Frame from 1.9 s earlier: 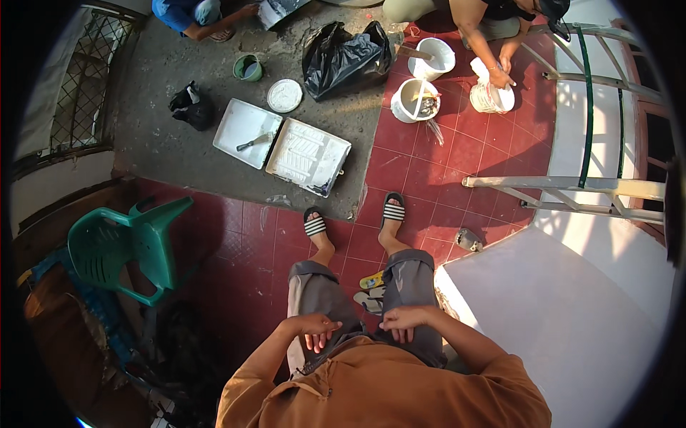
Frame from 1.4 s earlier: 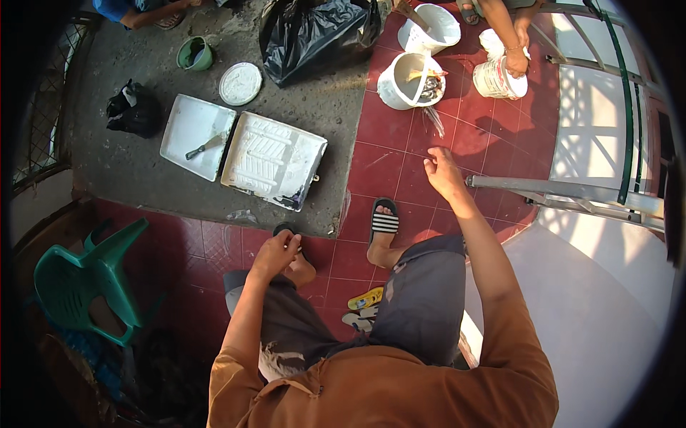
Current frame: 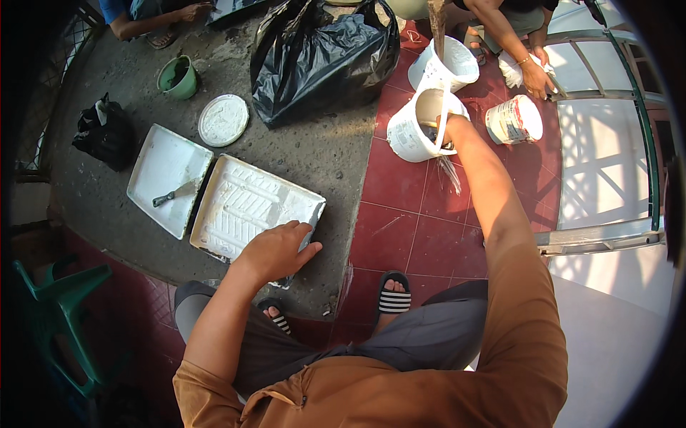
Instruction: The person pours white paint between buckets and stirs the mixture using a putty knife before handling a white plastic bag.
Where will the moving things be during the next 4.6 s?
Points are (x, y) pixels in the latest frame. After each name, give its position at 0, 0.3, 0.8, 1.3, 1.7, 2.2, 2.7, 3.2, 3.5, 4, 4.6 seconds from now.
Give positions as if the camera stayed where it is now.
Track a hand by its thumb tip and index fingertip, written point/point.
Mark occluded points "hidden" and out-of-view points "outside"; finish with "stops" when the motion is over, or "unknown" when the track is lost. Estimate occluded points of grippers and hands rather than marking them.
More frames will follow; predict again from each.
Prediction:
bunch of paintbrushes and scrapers: (432, 129) (437, 129) (441, 126) (445, 122) (452, 121) (462, 118) (466, 117) (457, 116) (467, 117) (477, 112) (480, 107)
left hand: (317, 247)/(305, 230) (322, 248)/(310, 232) (318, 251)/(305, 234) (318, 252)/(306, 236) (321, 250)/(309, 233) (326, 248)/(316, 228) (327, 245)/(317, 226) (324, 240)/(314, 222) (325, 239)/(314, 224) (321, 234)/(312, 216) (320, 229)/(311, 212)
right hand: (440, 149)/(443, 129) (450, 144)/(452, 131) (445, 148)/(445, 139) (474, 133)/(473, 124) (481, 132)/(484, 129) (488, 133)/(484, 122) (495, 131)/(495, 126) (481, 133)/(469, 123) (489, 133)/(479, 125) (502, 132)/(495, 120) (509, 136)/(501, 127)

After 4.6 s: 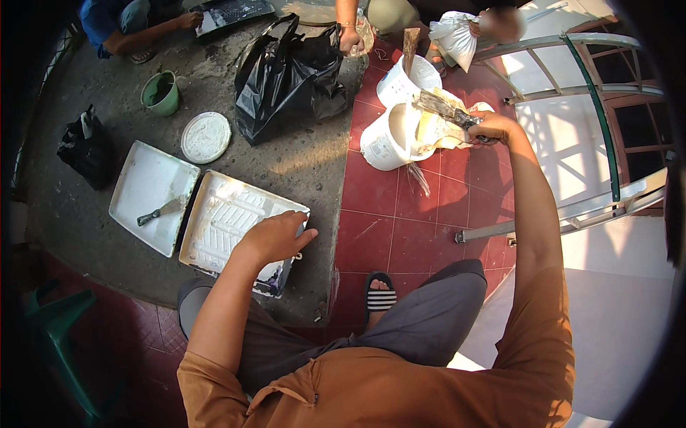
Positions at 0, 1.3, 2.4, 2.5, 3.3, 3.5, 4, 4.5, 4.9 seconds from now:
bunch of paintbrushes and scrapers: (446, 117) (451, 119) (293, 227) (289, 229) (276, 227) (273, 226) (265, 209) stops
left hand: (314, 233)/(302, 219) (298, 223)/(288, 210) (220, 166)/(224, 173) (221, 167)/(224, 174) (243, 197)/(241, 193) (244, 199)/(243, 195) (248, 198)/(245, 195) (262, 202)/(254, 198) (262, 205)/(254, 200)
right hand: (471, 139)/(464, 132) (464, 148)/(464, 140) (320, 245)/(315, 225) (316, 247)/(309, 228) (280, 205)/(270, 193) (277, 209)/(265, 191) (327, 129)/(331, 123) (414, 146)/(420, 138) (429, 128)/(433, 125)

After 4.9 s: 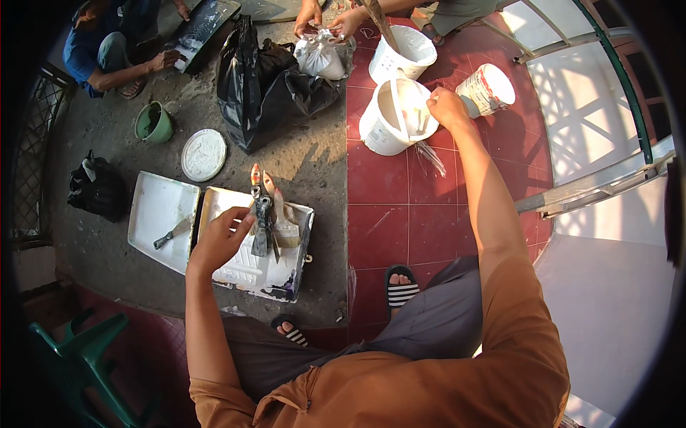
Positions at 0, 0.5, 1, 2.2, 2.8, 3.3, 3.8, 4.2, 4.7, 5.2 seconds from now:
wooden-handled paintbrush: (420, 116) (425, 99) (418, 94) (466, 105) (280, 231) stops
left hand: (252, 218)/(248, 212) (256, 217)/(251, 210) (255, 217)/(249, 210) (219, 188)/(222, 194) (218, 196)/(221, 199) (225, 204)/(225, 207) (234, 202)/(233, 203) (234, 205)/(233, 205) (240, 211)/(237, 208) (248, 214)/(244, 209)
right hand: (430, 101)/(435, 97) (444, 87)/(445, 80) (439, 92)/(433, 83) (515, 97)/(507, 91) (292, 215)/(285, 213) (304, 194)/(299, 183) (336, 172)/(342, 167) (394, 107)/(419, 85) (436, 112)/(445, 111) (418, 132)/(426, 133)

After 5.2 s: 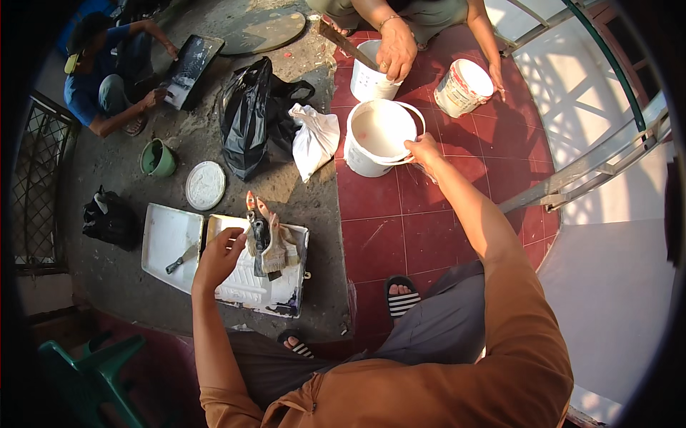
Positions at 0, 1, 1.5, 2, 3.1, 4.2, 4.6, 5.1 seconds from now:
white bucket with handle: (379, 137) (390, 179) (390, 179) (390, 179) (392, 169) (394, 126) stops
small red scrap: hidden (368, 178) (386, 173) (403, 168) (311, 192) stops
left hand: (244, 235)/(242, 231) (259, 238)/(256, 233) (258, 242)/(254, 236) (261, 239)/(257, 234) (260, 242)/(257, 237) stops
right hand: (405, 142)/(414, 142) (419, 173)/(427, 150) (386, 184)/(386, 184) (405, 165)/(404, 162) (424, 154)/(428, 165) (427, 127)/(422, 138) (422, 130)/(423, 136) unknown

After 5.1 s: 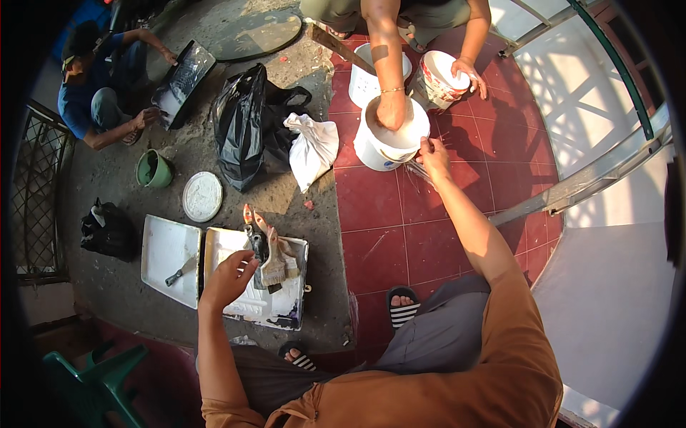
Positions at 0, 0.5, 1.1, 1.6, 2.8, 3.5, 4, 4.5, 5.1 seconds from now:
white bucket with blue label: (373, 73) (373, 73) (373, 73) (373, 73) (375, 70) (329, 68) (335, 80) (339, 77) (332, 79)
left hand: (256, 262)/(251, 255) (256, 263)/(251, 256) (257, 264)/(252, 256) (257, 265)/(252, 258) (243, 317)/(235, 309) (249, 306)/(241, 296) (286, 278)/(265, 246) (280, 279)/(269, 257) (273, 284)/(264, 270)

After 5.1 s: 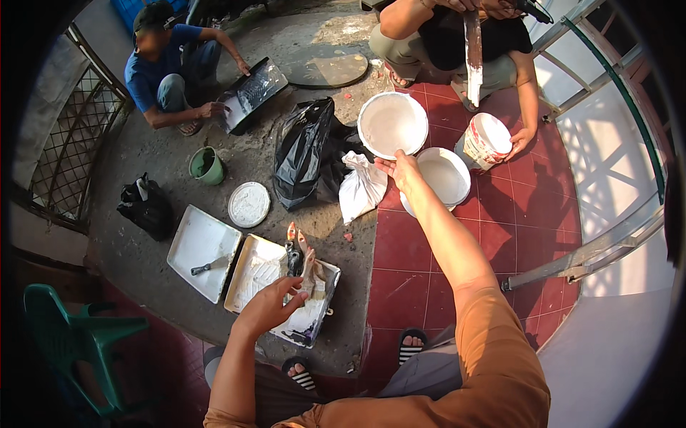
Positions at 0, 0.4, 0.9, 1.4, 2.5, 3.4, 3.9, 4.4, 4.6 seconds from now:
white bucket with blue label: (392, 126) (365, 145) (297, 208) (296, 217) (379, 269) (397, 274) stops
black-handled putty knife: hidden hidden hidden hidden (290, 279) (290, 279) (287, 279) (329, 211) (396, 212)
left hand: (305, 296)/(299, 283) (295, 273)/(289, 254) (288, 282)/(271, 255) (280, 290)/(252, 257) (349, 300)/(347, 286) (368, 361)/(362, 348) (354, 360)/(346, 349) (353, 346)/(348, 333) (356, 333)/(352, 322)
right hand: (398, 148)/(387, 151) (393, 177)/(385, 181) (353, 255)/(341, 261) (346, 272)/(330, 274) (406, 289)/(400, 296) (315, 257)/(314, 254) (294, 258)/(294, 258) (358, 221)/(358, 215) (387, 221)/(388, 224)

